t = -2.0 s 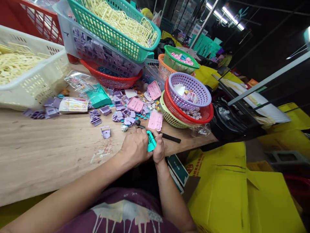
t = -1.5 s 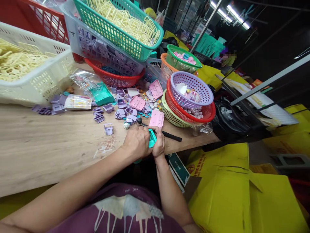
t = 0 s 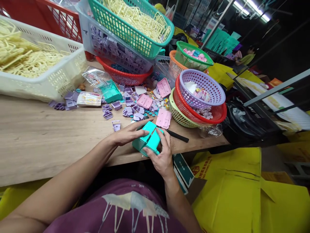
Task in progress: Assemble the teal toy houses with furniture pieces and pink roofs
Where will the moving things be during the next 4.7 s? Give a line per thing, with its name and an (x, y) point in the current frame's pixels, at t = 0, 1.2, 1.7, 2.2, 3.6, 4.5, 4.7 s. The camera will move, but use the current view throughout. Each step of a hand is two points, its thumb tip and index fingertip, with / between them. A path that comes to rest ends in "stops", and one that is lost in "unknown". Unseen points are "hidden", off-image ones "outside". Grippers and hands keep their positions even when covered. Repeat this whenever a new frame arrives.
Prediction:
teal toy house: (147, 138) (149, 138) (149, 140) (150, 142) (150, 145) stops
left hand: (149, 132)/(154, 120) (148, 134)/(150, 125) (146, 134)/(151, 125) (147, 136)/(151, 126) (147, 141)/(151, 130) (147, 145)/(152, 133) (146, 144)/(153, 132)
right hand: (145, 148)/(156, 128) (148, 151)/(156, 132) (150, 154)/(157, 135) (150, 157)/(158, 137) (148, 166)/(155, 142) (153, 170)/(156, 146) (153, 170)/(156, 146)

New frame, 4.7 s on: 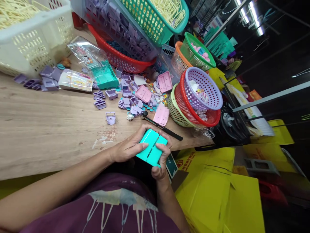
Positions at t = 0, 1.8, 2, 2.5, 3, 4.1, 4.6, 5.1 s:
teal toy house: (152, 147) (154, 138) (145, 138) (153, 137) (155, 137) (132, 142) (130, 138) (117, 142)
left hand: (148, 145)/(155, 131) (153, 153)/(147, 117) (150, 148)/(148, 122) (150, 147)/(147, 122) (152, 148)/(157, 129) (135, 147)/(133, 127) (100, 136)/(112, 121) (92, 138)/(103, 119)
right hand: (154, 172)/(157, 146) (153, 149)/(165, 123) (133, 151)/(144, 122) (167, 143)/(161, 117) (159, 144)/(154, 127) (159, 138)/(142, 126) (168, 142)/(148, 121) (156, 139)/(135, 124)

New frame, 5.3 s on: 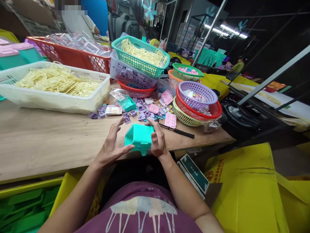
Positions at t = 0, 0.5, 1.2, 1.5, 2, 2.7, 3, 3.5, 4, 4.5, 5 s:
teal toy house: (139, 138) (129, 139) (123, 138) (142, 144) (135, 139) (135, 123) (135, 123) (134, 125) (134, 124) (133, 122) (133, 121)
left hand: (136, 144)/(127, 118) (134, 141)/(121, 131) (111, 112)/(129, 124) (162, 141)/(158, 125) (139, 144)/(141, 128) (139, 105)/(140, 107) (142, 105)/(143, 107) (130, 128)/(129, 130) (132, 118)/(125, 128) (131, 116)/(124, 125) (131, 116)/(126, 126)
right hand: (153, 133)/(146, 119) (143, 123)/(127, 124) (151, 119)/(135, 122) (155, 137)/(152, 131) (143, 130)/(138, 124) (151, 115)/(150, 115) (148, 114)/(145, 113) (143, 117)/(143, 117) (142, 118)/(143, 117) (146, 119)/(147, 120) (145, 117)/(144, 117)

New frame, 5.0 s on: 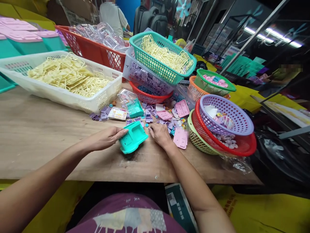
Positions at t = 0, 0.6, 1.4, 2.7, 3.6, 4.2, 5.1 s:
teal toy house: (133, 137) (133, 136) (134, 136) (138, 138) (138, 136) (137, 136) (144, 138)
small purple plastic peg: (149, 127) (145, 136) (137, 140) (142, 145) (138, 144) (138, 144) hidden
left hand: (130, 132)/(123, 142) (128, 151)/(127, 146) (133, 150)/(124, 150) (139, 152)/(128, 150) (136, 152)/(128, 148) (137, 151)/(128, 151) (145, 152)/(139, 151)
right hand: (150, 129)/(149, 129) (146, 140)/(147, 133) (134, 140)/(134, 141) (143, 144)/(146, 146) (139, 145)/(136, 144) (139, 145)/(138, 145) (158, 123)/(159, 121)

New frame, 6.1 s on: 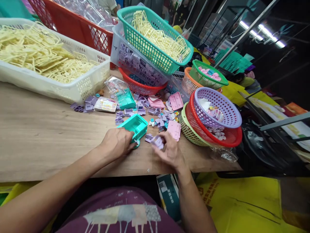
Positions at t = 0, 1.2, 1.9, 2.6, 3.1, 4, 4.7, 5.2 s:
teal toy house: (134, 128) (126, 134) (123, 135) (125, 134) (126, 135) (129, 135) (129, 139) (129, 138)
purple toy furniture piece: (158, 142) (132, 141) (125, 150) (130, 149) (131, 149) (135, 151) (135, 157) hidden
left hand: (136, 143)/(128, 142) (128, 152)/(126, 151) (123, 152)/(119, 155) (126, 153)/(122, 153) (127, 152)/(126, 154) (128, 155)/(127, 157) (132, 156)/(125, 162) unknown
right hand: (153, 146)/(156, 136) (129, 145)/(133, 135) (128, 154)/(127, 146) (131, 153)/(129, 144) (132, 154)/(131, 144) (136, 156)/(137, 148) (134, 161)/(136, 154) (134, 160)/(136, 146)

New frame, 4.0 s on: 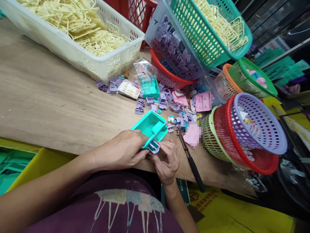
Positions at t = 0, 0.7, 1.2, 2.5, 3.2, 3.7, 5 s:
teal toy house: (150, 129) (150, 133) (151, 133) (150, 128) (151, 138) (155, 141) (151, 139)
purple toy furniture piece: (154, 147) (153, 153) hidden (143, 144) (142, 149) (150, 143) (149, 142)
right hand: (153, 152)/(157, 144) (150, 157)/(155, 152) (151, 157)/(158, 144) (145, 146)/(149, 137) (177, 123)/(174, 120) (173, 114)/(172, 113) (173, 142)/(169, 142)

